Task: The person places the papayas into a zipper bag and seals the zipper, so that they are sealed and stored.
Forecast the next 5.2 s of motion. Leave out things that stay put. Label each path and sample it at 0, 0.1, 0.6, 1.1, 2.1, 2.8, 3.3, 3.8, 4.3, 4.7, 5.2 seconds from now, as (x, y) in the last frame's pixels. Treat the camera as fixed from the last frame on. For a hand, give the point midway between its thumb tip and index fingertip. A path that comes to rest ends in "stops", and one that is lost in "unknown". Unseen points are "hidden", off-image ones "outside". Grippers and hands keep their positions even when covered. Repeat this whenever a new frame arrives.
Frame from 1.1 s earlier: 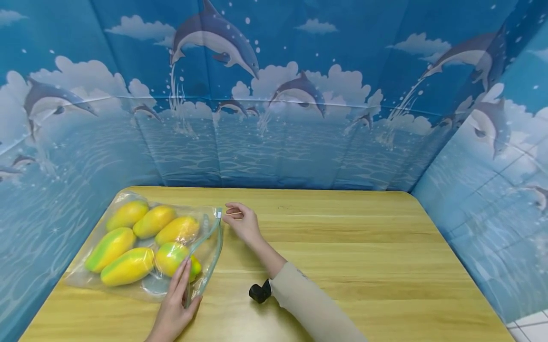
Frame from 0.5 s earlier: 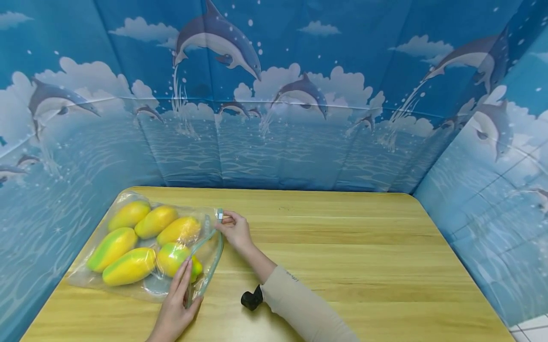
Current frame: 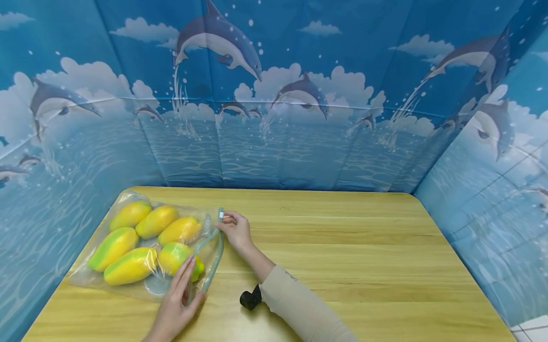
left hand: (209, 275) (206, 270) (202, 214) (221, 203) (228, 207) (225, 201) (220, 196) (219, 193) (218, 193) stops
right hand: (227, 218) (228, 218) (229, 216) (230, 217) (230, 212) (223, 235) (217, 258) (216, 271) (218, 286) (218, 301) (217, 289)

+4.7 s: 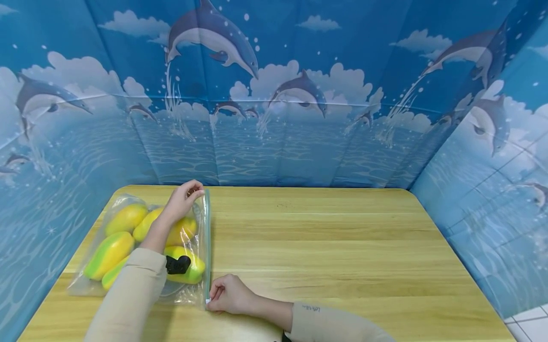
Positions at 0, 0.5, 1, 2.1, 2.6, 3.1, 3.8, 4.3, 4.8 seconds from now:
clear zipper bag of papayas: (144, 249) (145, 249) (145, 249) (148, 249) (149, 248) (148, 248) (204, 248) (249, 248) (273, 246)
left hand: (212, 192) (212, 192) (215, 194) (129, 220) (113, 243) (115, 244) (166, 248) (213, 252) (241, 250)
right hand: (218, 306) (217, 294) (206, 248) (200, 250) (200, 251) (200, 252) (253, 247) (298, 246) (323, 244)

